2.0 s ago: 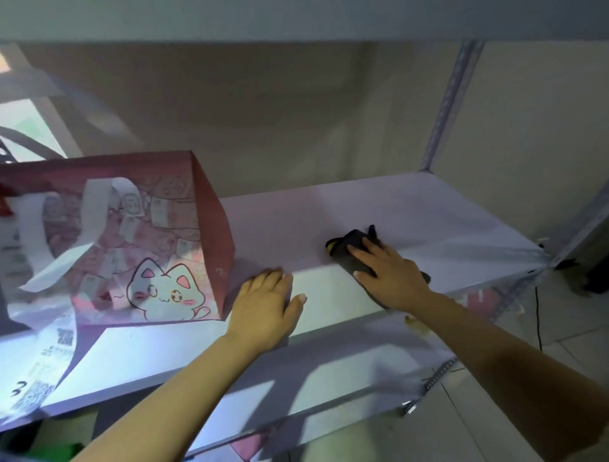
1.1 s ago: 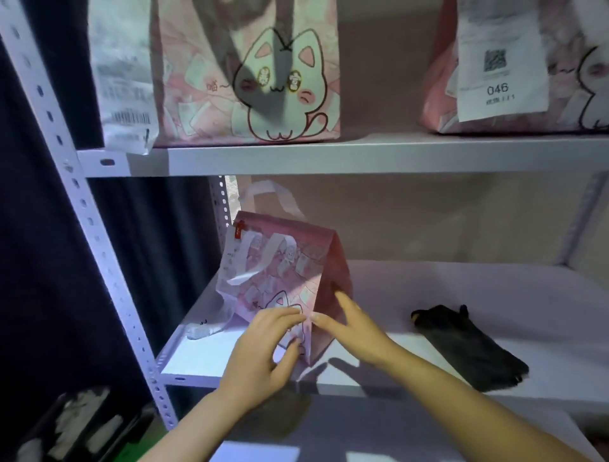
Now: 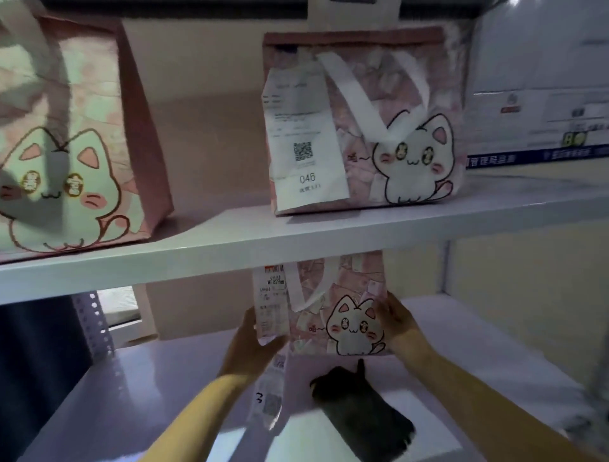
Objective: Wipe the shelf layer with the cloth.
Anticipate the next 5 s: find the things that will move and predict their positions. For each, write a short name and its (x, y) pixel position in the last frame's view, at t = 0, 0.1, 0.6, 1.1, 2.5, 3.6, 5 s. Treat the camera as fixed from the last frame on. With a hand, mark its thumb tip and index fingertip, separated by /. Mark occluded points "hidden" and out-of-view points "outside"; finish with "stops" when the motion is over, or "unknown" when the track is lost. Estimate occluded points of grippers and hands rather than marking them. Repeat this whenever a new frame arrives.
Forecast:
dark gray and yellow cloth: (362, 413) (362, 413) (362, 413) (362, 413) (337, 370) (276, 435) (151, 373)
pink cat bag with red tag: (324, 303) (356, 298) (440, 293) (444, 308) (444, 301) stops
left hand: (288, 337)/(271, 309) (322, 329)/(307, 302) (424, 325)/(416, 304) (437, 349)/(407, 318) (252, 453)/(246, 416) outside/(211, 442) outside
right hand: (373, 303)/(368, 293) (404, 297)/(400, 292) (487, 297)/(488, 293) (495, 322)/(509, 306) (324, 388)/(320, 362) (267, 460)/(248, 433) (130, 393)/(134, 372)

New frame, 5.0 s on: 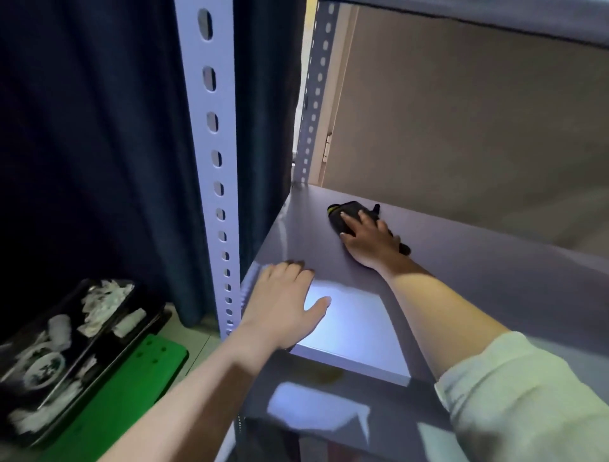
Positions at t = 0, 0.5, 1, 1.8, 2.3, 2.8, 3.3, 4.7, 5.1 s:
dark gray and yellow cloth: (360, 223) (477, 321) (492, 365) outside hidden hidden hidden outside outside
left hand: (327, 295)/(312, 275) (329, 299)/(317, 294) (425, 358)/(386, 344) unknown
right hand: (344, 233)/(342, 214) (466, 333)/(463, 298) (503, 400)/(477, 348) outside unknown

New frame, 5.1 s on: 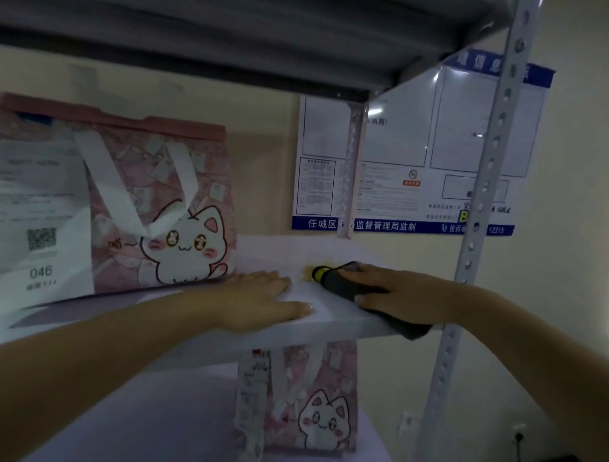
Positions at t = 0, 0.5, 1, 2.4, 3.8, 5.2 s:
dark gray and yellow cloth: (360, 293) (374, 286) (325, 276) (324, 277) (326, 259) hidden
left hand: (310, 307)/(293, 275) (310, 309)/(294, 275) (317, 308)/(285, 277) (313, 309)/(272, 270) (328, 301)/(284, 283) (212, 297)/(198, 230)
right hand: (350, 296)/(334, 268) (364, 270)/(349, 257) (311, 270)/(297, 254) (312, 279)/(297, 255) (309, 251)/(303, 244) (284, 282)/(290, 241)

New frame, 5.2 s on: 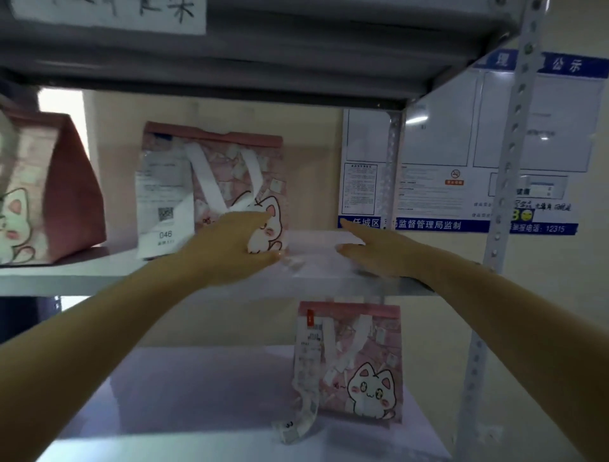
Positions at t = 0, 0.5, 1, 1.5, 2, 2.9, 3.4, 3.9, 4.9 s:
dark gray and yellow cloth: hidden (377, 250) (377, 250) (377, 250) (377, 250) hidden hidden hidden (363, 256)
pink cat bag with 046 receipt: (213, 191) (219, 195) (290, 190) (297, 197) stops
pink cat bag with long receipt: (43, 191) (43, 191) (43, 191) (43, 191) (43, 191) outside (74, 178) (151, 190) (152, 193)
left hand: (286, 249)/(273, 207) (190, 238)/(148, 173) (255, 212)/(241, 157) (266, 227)/(249, 176) (192, 214)/(180, 163) outside (51, 219)/(15, 144) (122, 227)/(104, 169) (203, 273)/(216, 248)
right hand: (336, 244)/(340, 218) (272, 218)/(292, 198) (315, 216)/(331, 185) (312, 228)/(321, 201) (208, 242)/(212, 204) (25, 238)/(83, 197) (116, 203)/(146, 183) (171, 217)/(188, 199) (356, 232)/(375, 230)

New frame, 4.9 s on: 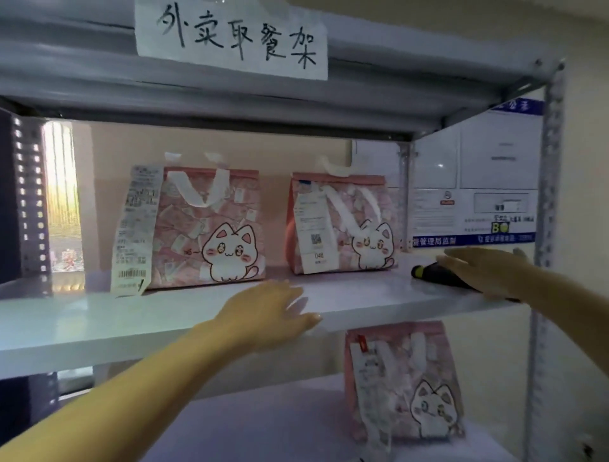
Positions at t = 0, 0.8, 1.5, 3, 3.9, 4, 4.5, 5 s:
dark gray and yellow cloth: (452, 276) (390, 299) outside outside outside outside outside outside
left hand: (320, 310)/(308, 282) (334, 327)/(313, 289) outside outside outside outside outside outside
right hand: (439, 255)/(444, 252) (393, 314)/(381, 278) outside outside outside outside outside outside

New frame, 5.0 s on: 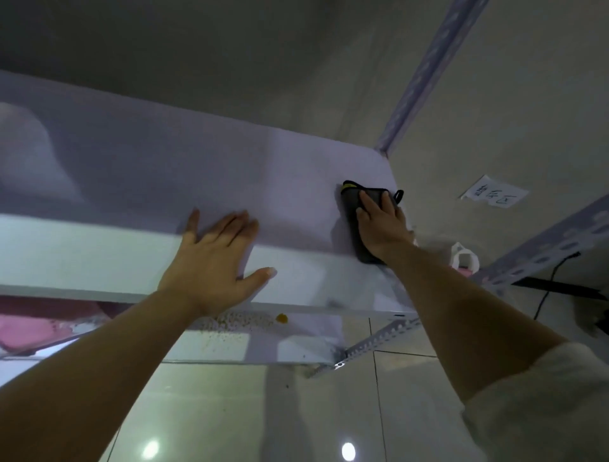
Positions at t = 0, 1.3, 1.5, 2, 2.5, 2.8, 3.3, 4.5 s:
dark gray and yellow cloth: (367, 215) (384, 220) (393, 199) (392, 223) (374, 172) (378, 199) (374, 175) (346, 208)
left hand: (271, 264)/(253, 217) (271, 262)/(244, 224) (270, 262)/(244, 225) (270, 263)/(243, 227) (269, 263)/(245, 225) (271, 262)/(244, 227) (271, 262)/(247, 223) (264, 259)/(243, 229)
right hand: (359, 207)/(362, 191) (369, 225)/(380, 204) (375, 197)/(388, 183) (375, 229)/(388, 208) (351, 162)/(370, 153) (359, 186)/(377, 178) (351, 160)/(366, 155) (326, 214)/(332, 186)

